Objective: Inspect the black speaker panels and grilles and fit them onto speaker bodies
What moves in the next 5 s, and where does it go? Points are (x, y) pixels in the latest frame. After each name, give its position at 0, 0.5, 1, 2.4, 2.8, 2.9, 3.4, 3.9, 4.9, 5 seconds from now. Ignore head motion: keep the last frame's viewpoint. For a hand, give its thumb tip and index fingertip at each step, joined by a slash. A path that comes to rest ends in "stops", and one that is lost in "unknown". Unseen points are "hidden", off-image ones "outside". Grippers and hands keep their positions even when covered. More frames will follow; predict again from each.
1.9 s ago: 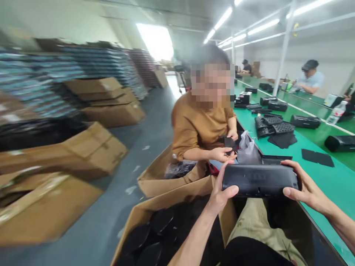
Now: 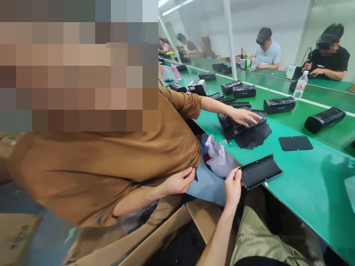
black speaker body: (325, 120) (325, 120) (325, 120) hidden outside (342, 159) (295, 226) (283, 199) (300, 178) (300, 178)
curved black speaker panel: (261, 171) (278, 187) (288, 200) (259, 190) (265, 208) (267, 209) (276, 204) (276, 192) (291, 176) (291, 176)
left hand: (241, 168)/(242, 167) (252, 179)/(252, 176) (265, 191)/(262, 184) (243, 184)/(269, 192) (247, 185)/(277, 191) (249, 186)/(278, 190) (256, 199)/(289, 183) (264, 188)/(292, 177) (279, 170)/(299, 162) (280, 170)/(300, 163)

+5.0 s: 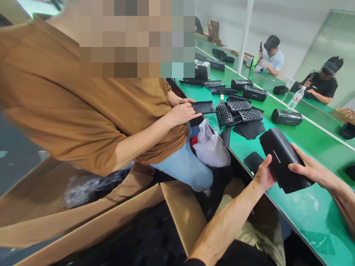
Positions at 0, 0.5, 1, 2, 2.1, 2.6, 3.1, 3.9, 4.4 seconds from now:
black speaker body: (287, 158) (281, 153) (299, 169) (297, 171) (300, 173) (298, 175) (297, 195) (337, 165) (347, 157)
curved black speaker panel: (277, 161) (274, 155) (291, 166) (288, 161) (290, 162) hidden hidden hidden hidden
left hand: (270, 155)/(285, 154) (268, 150)/(275, 144) unknown
right hand: (288, 164)/(289, 143) (291, 176)/(312, 148) (306, 190)/(320, 166) (298, 185)/(301, 156) (296, 187)/(305, 157) (313, 183)/(307, 168) (303, 212)/(302, 187) unknown

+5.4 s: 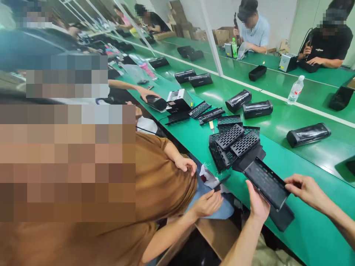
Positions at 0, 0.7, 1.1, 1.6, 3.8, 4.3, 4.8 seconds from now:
curved black speaker grille with mesh lining: (267, 183) (329, 186) (329, 184) (315, 173) hidden hidden hidden
black speaker body: (308, 135) (308, 135) (308, 135) (308, 135) hidden (339, 192) (346, 194)
left hand: (247, 181)/(265, 176) (288, 171)/(328, 188) (295, 166)/(334, 185) (287, 163)/(318, 178) unknown
right hand: (285, 186)/(283, 189) (306, 165)/(302, 165) (310, 166)/(308, 166) (327, 171)/(325, 178) unknown

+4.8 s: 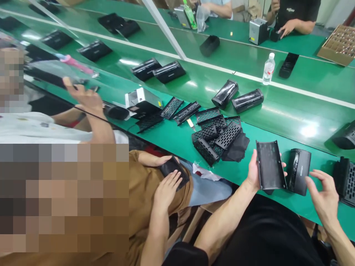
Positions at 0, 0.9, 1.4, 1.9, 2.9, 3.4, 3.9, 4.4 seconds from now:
curved black speaker grille with mesh lining: hidden (279, 179) (280, 178) (281, 176) (275, 169) stops
right hand: (303, 179)/(307, 175) (286, 159)/(286, 161) (292, 158)/(290, 158) (291, 161)/(292, 165) (289, 168)/(289, 169) (291, 167)/(292, 170) (292, 168)/(294, 170) (294, 167)/(291, 167)

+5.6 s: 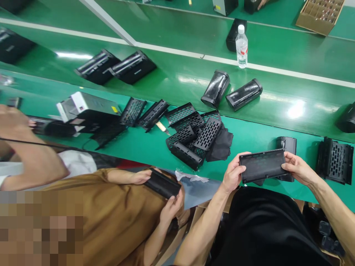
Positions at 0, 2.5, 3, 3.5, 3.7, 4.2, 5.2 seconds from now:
curved black speaker grille with mesh lining: (263, 166) (268, 169) (265, 168) (266, 171) (267, 172) (267, 170) (268, 168)
left hand: (246, 169)/(249, 155) (257, 165)/(254, 159) (250, 168)/(251, 158) unknown
right hand: (280, 167)/(280, 159) (282, 165)/(282, 155) (279, 170)/(281, 164) (279, 172)/(279, 164) (279, 166)/(279, 166) (279, 166)/(277, 163) (285, 165)/(284, 165)

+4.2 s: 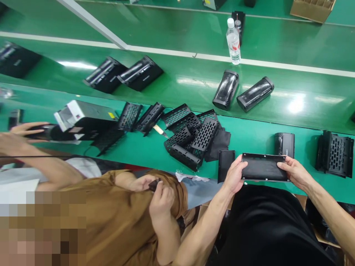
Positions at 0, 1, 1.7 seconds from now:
left hand: (250, 163)/(250, 157) (244, 157)/(249, 156) (253, 151)/(271, 167)
right hand: (277, 164)/(275, 160) (282, 162)/(282, 162) (292, 148)/(304, 142)

